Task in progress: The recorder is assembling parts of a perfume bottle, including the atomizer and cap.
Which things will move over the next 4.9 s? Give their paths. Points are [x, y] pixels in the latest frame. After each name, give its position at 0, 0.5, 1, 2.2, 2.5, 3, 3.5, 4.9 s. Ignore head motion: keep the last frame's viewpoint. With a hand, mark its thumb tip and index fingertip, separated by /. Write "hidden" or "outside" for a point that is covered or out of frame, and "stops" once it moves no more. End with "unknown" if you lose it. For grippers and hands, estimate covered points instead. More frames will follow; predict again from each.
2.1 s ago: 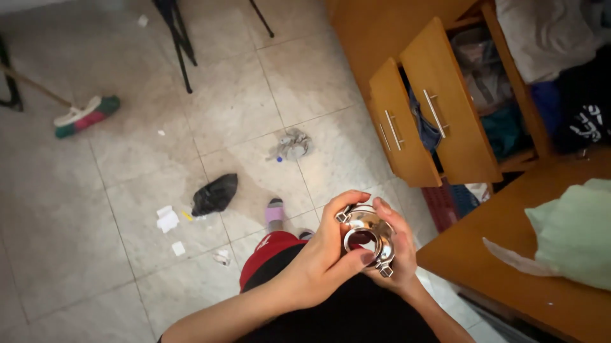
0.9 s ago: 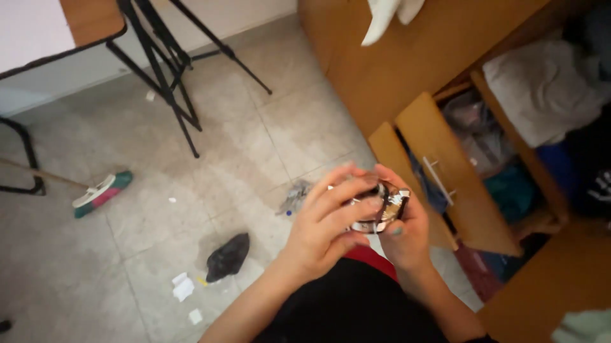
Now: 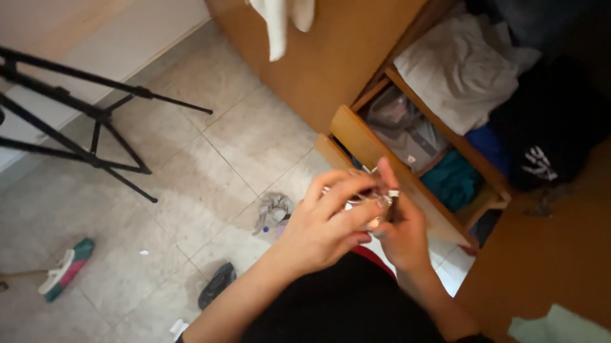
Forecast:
shiny silver perfume cap with handles: [376, 204] [368, 190] [333, 184] [299, 131] [260, 168] [127, 299] outside outside
dark gray glass perfume bottle: hidden hidden hidden [525, 3] [351, 115] [191, 248] [25, 299] outside
left hand: [365, 242]/[381, 205] [370, 234]/[378, 178] [318, 157]/[354, 174] [276, 137]/[282, 107] [254, 177]/[241, 157] [120, 319]/[104, 304] outside outside
right hand: [389, 233]/[380, 165] [383, 202]/[377, 160] [402, 132]/[422, 100] [506, 56]/outside [367, 143]/[329, 101] [221, 268]/[175, 245] [59, 317]/[27, 300] outside

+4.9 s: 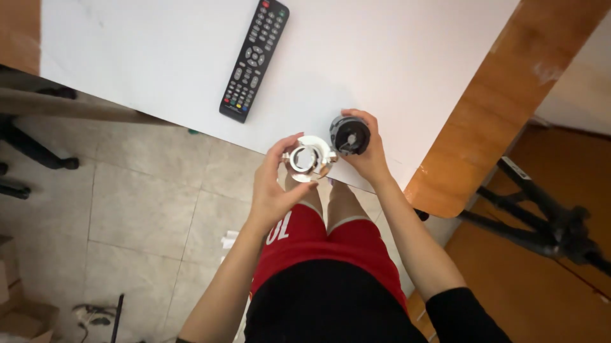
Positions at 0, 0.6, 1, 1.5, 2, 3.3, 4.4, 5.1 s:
shiny silver perfume cap with handles: [309, 159] [352, 189] [361, 172] [366, 154] [365, 141] [364, 143] [360, 143] outside
dark gray glass perfume bottle: [349, 135] [349, 127] [349, 127] [349, 127] [349, 127] [349, 127] [349, 126] [547, 300]
left hand: [312, 181]/[293, 137] [354, 212]/[340, 162] [358, 193]/[352, 147] [363, 176]/[359, 125] [349, 166]/[365, 108] [350, 159]/[366, 120] [345, 148]/[355, 107] outside/[578, 278]
right hand: [334, 149]/[353, 113] [354, 209]/[374, 167] [369, 192]/[381, 153] [369, 173]/[385, 134] [369, 159]/[384, 119] [357, 159]/[383, 127] [360, 159]/[381, 122] outside

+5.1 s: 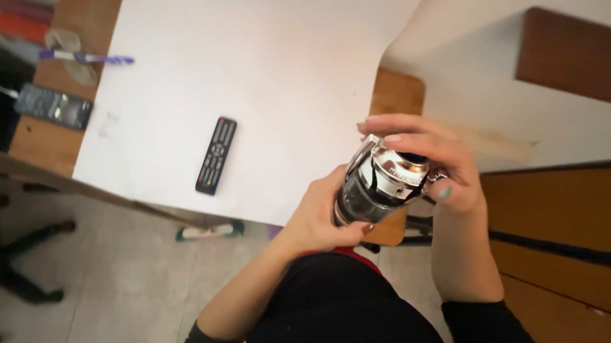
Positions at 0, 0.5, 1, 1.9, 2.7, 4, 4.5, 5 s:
shiny silver perfume cap with handles: [397, 170] [425, 189] [430, 198] [415, 190] [410, 195] [427, 211] [367, 260] [357, 269]
dark gray glass perfume bottle: [368, 196] [400, 232] [409, 242] [397, 233] [390, 240] [401, 252] [370, 307] [376, 297]
left hand: [365, 228]/[370, 176] [406, 227]/[395, 173] [420, 231]/[408, 179] [409, 223]/[396, 163] [411, 234]/[396, 169] [403, 247]/[397, 173] [338, 276]/[340, 240] [362, 281]/[372, 254]
right hand: [445, 185]/[387, 143] [459, 213]/[422, 166] [466, 220]/[433, 189] [440, 207]/[423, 187] [435, 217]/[423, 204] [442, 284]/[451, 163] [374, 284]/[376, 236] [388, 268]/[366, 241]

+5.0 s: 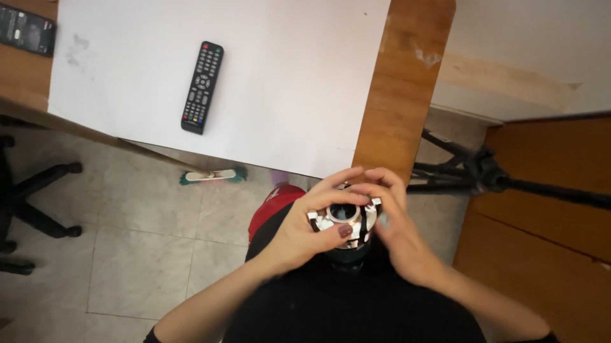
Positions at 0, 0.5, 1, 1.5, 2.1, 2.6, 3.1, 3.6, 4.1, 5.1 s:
shiny silver perfume cap with handles: [345, 220] [348, 223] [348, 226] [356, 221] [411, 267] [430, 309] [422, 310] [419, 310] [414, 308] [410, 315]
dark gray glass perfume bottle: [347, 254] [349, 259] [350, 262] [357, 258] [408, 269] [429, 313] [423, 313] [420, 316] [416, 313] [413, 319]
left hand: [348, 233]/[363, 205] [349, 235]/[366, 209] [351, 241]/[366, 211] [360, 247]/[367, 196] [409, 309]/[414, 238] outside/[429, 278] outside/[422, 272] outside/[427, 283] outside/[422, 272] outside/[415, 276]
right hand: [379, 220]/[359, 190] [377, 224]/[373, 214] [374, 231]/[380, 229] [396, 226]/[388, 208] [433, 293]/[417, 244] outside/[434, 292] [458, 333]/[430, 300] [440, 319]/[431, 303] [433, 313]/[434, 294] [429, 313]/[431, 309]

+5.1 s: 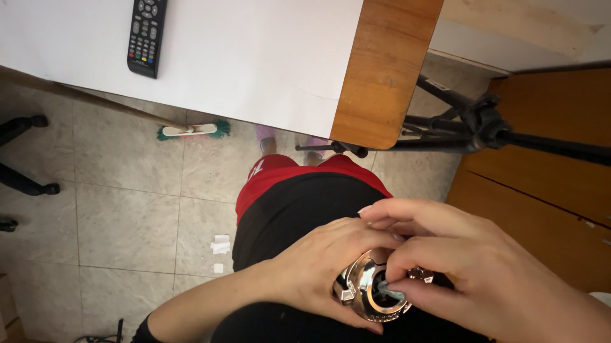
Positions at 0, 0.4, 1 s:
right hand: [401, 286]/[404, 281] [393, 284]/[395, 274] [391, 286]/[389, 270]

